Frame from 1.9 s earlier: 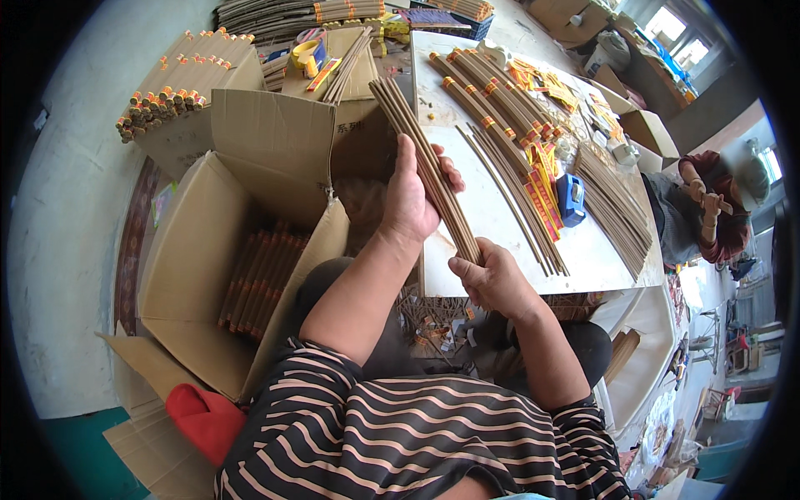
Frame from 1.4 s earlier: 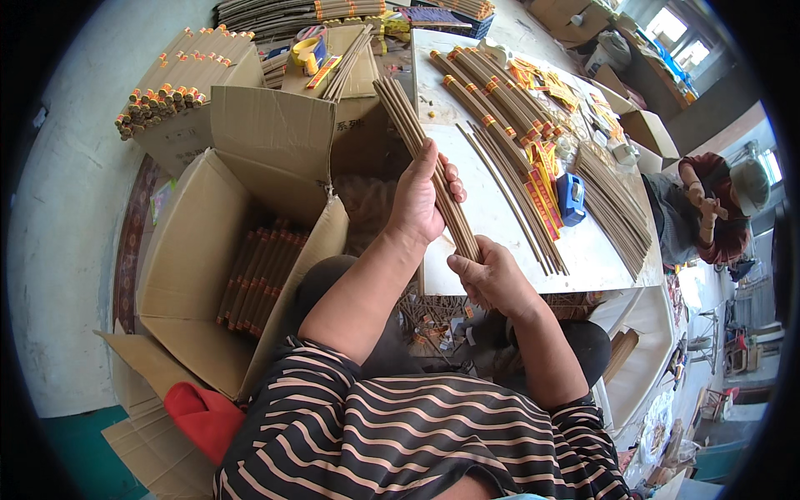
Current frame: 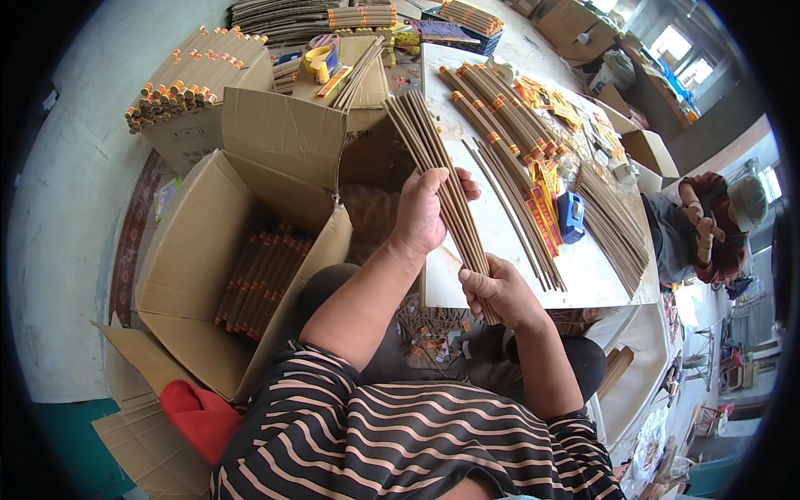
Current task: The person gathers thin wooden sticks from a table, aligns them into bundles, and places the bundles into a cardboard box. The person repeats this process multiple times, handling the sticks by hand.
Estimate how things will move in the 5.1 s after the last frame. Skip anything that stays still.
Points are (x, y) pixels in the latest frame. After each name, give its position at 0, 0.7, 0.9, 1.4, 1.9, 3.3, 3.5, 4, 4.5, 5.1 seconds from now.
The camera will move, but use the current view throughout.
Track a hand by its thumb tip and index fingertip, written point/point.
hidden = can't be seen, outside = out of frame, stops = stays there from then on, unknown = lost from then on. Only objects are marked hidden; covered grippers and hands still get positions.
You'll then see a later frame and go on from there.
bundle of thin brown sticks: (450, 204) (446, 212) (447, 212) (448, 211) (448, 213) (447, 220) (445, 223) (450, 216) (451, 225) (450, 236)
left hand: (443, 170)/(453, 163) (425, 163)/(434, 150) (419, 163)/(435, 149) (419, 163)/(436, 145) (429, 164)/(436, 148) (450, 158)/(441, 180) (444, 155)/(436, 175) (461, 169)/(450, 191) (452, 162)/(442, 181) (452, 161)/(442, 179)
right hand: (461, 272)/(468, 279) (460, 286)/(469, 290) (462, 287)/(469, 290) (468, 286)/(470, 290) (467, 288)/(469, 291) (450, 278)/(462, 279) (443, 283)/(455, 284) (446, 274)/(459, 277) (444, 287)/(454, 290) (447, 293)/(455, 292)

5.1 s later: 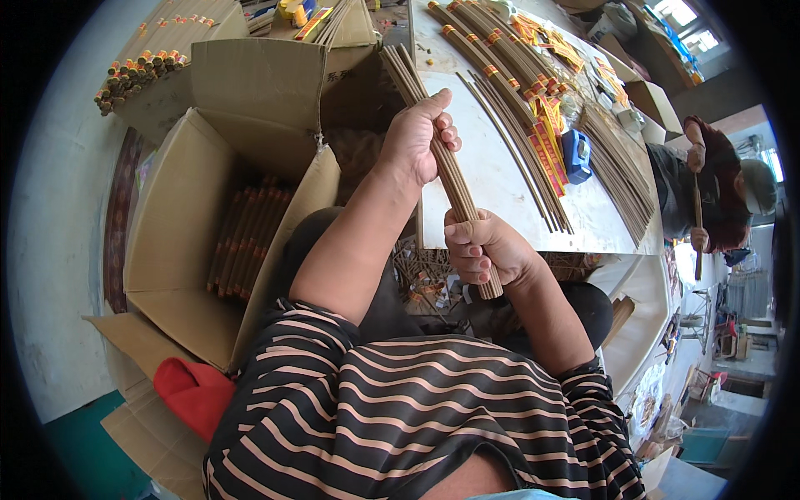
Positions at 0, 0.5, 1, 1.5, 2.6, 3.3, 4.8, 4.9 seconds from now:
bundle of thin brown sticks: (449, 169) (449, 153) (445, 152) (437, 150) (449, 171) (457, 176) (465, 168) (469, 173)
left hand: (447, 88)/(437, 108) (458, 94)/(443, 119) (452, 93)/(437, 112) (445, 93)/(422, 112) (433, 78)/(427, 103) (464, 102)/(457, 117) (483, 116)/(469, 129) (485, 117)/(470, 128)
right hand: (448, 233)/(457, 231) (444, 223)/(458, 225) (443, 222)/(456, 227) (441, 221)/(452, 223) (441, 233)/(454, 239) (451, 242)/(464, 248) (448, 226)/(463, 231) (453, 226)/(467, 233)

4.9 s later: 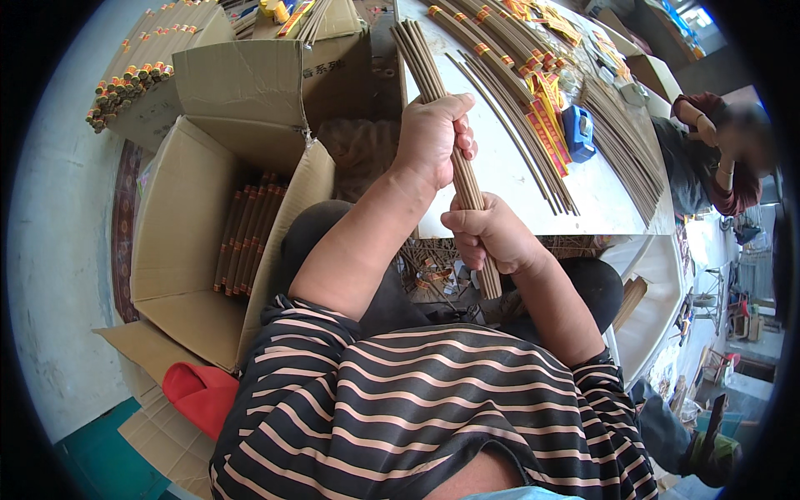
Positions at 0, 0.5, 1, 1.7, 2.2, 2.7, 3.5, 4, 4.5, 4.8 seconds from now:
bundle of thin brown sticks: (458, 157) (449, 151) (447, 165) (432, 158) (437, 166) (444, 170) (438, 166) (452, 170) (457, 171) (461, 173)
left hand: (471, 96)/(455, 110) (458, 89)/(440, 108) (455, 94)/(446, 104) (442, 94)/(433, 94) (441, 93)/(434, 93) (446, 98)/(440, 95) (442, 92)/(436, 93) (455, 94)/(447, 96) (460, 100)/(449, 97) (472, 104)/(462, 106)
right hand: (444, 215)/(460, 221) (441, 215)/(454, 221) (429, 216)/(436, 222) (420, 207)/(432, 210) (424, 215)/(434, 221) (429, 218)/(438, 221) (429, 212)/(440, 211) (436, 220)/(447, 225) (440, 213)/(454, 224) (443, 216)/(456, 219)

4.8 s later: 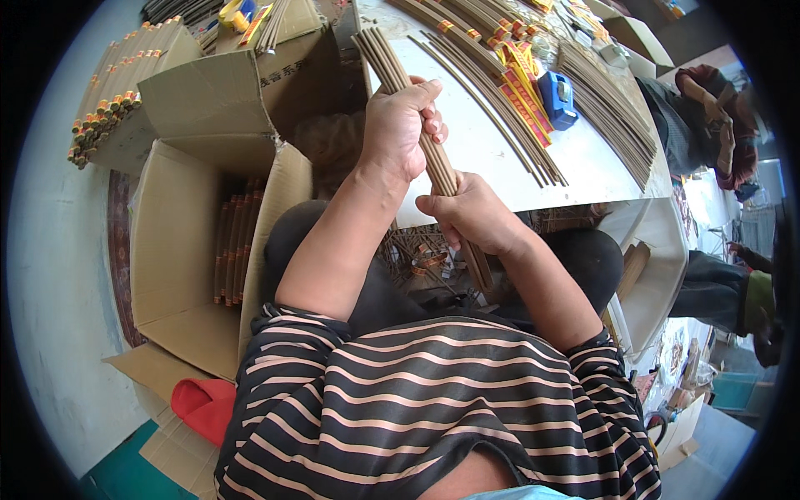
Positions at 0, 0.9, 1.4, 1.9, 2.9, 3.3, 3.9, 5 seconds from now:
bundle of thin brown sticks: (434, 155) (420, 137) (421, 139) (415, 132) (411, 128) (421, 127) (385, 109) (376, 102)
left hand: (436, 83)/(425, 87) (421, 77)/(408, 84) (420, 79)/(407, 86) (410, 71)/(404, 74) (405, 65)/(399, 70) (423, 73)/(414, 97) (374, 50)/(371, 83) (368, 50)/(366, 73)
right hand: (420, 202)/(435, 204) (421, 190)/(440, 191) (422, 194)/(438, 195) (426, 185)/(446, 186) (420, 186)/(437, 192) (422, 185)/(440, 188) (461, 191)/(472, 187) (493, 214)/(496, 204)

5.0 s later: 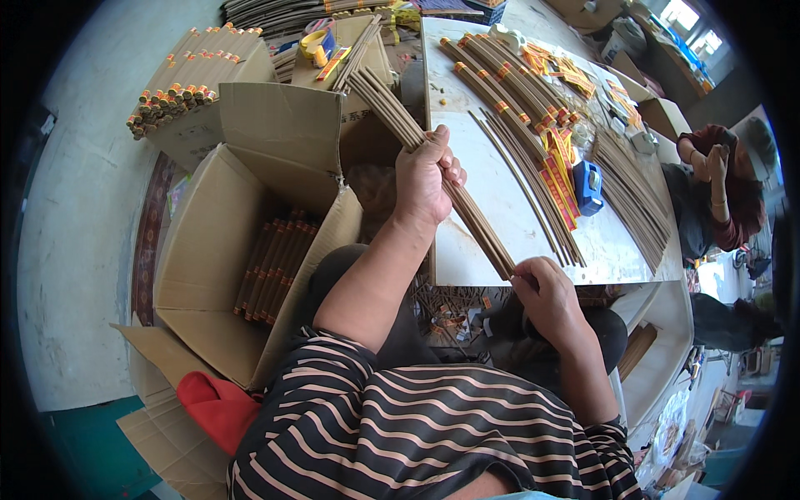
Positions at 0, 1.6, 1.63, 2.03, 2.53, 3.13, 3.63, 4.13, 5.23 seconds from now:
bundle of thin brown sticks: (440, 172) (464, 196) (464, 197) (466, 194) (467, 196) (461, 186) (425, 170) (449, 189) (455, 183)
left hand: (442, 126)/(436, 146) (461, 146)/(459, 166) (463, 147)/(460, 167) (468, 152)/(473, 168) (467, 150)/(473, 157) (456, 138)/(465, 144) (402, 116)/(410, 125) (433, 133)/(442, 142) (418, 129)/(447, 145)
right hand: (518, 284)/(522, 277) (530, 233)/(535, 229) (531, 233)/(536, 229) (542, 228)/(547, 226) (505, 222)/(486, 236) (516, 251)/(493, 239) (535, 281)/(515, 283) (526, 223)/(534, 226) (509, 257)/(506, 242)

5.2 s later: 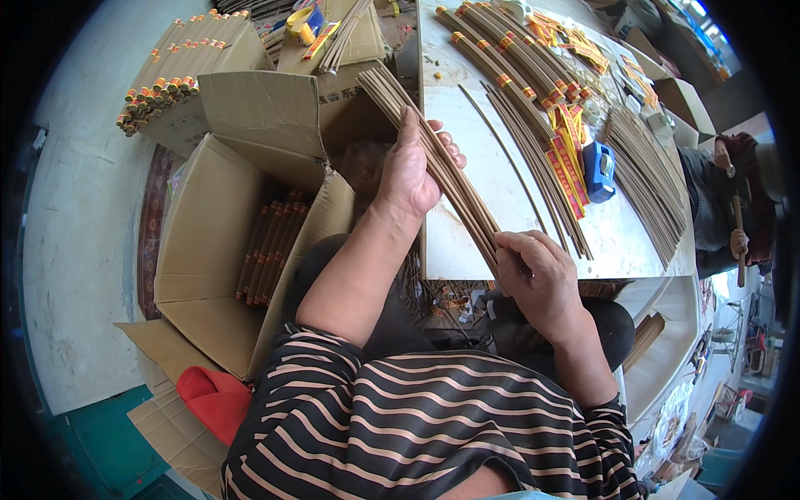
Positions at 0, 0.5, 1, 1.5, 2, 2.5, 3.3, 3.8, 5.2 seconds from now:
bundle of thin brown sticks: (444, 170) (461, 181) (477, 188) (479, 192) (478, 195) (475, 192) (460, 189) (456, 176) (465, 187)
left hand: (403, 109)/(437, 125) (461, 132)/(464, 135) (462, 165)/(493, 143) (449, 169)/(490, 134) (447, 166)/(490, 132) (441, 166)/(487, 130) (472, 143)/(460, 133) (474, 133)/(462, 140) (462, 100)/(455, 126)
right hand: (503, 255)/(500, 238) (478, 218)/(481, 201) (503, 197)/(488, 202) (515, 194)/(497, 195) (505, 206)/(490, 199) (507, 205)/(493, 198) (448, 245)/(460, 229) (445, 242)/(460, 232) (467, 247)/(470, 252)

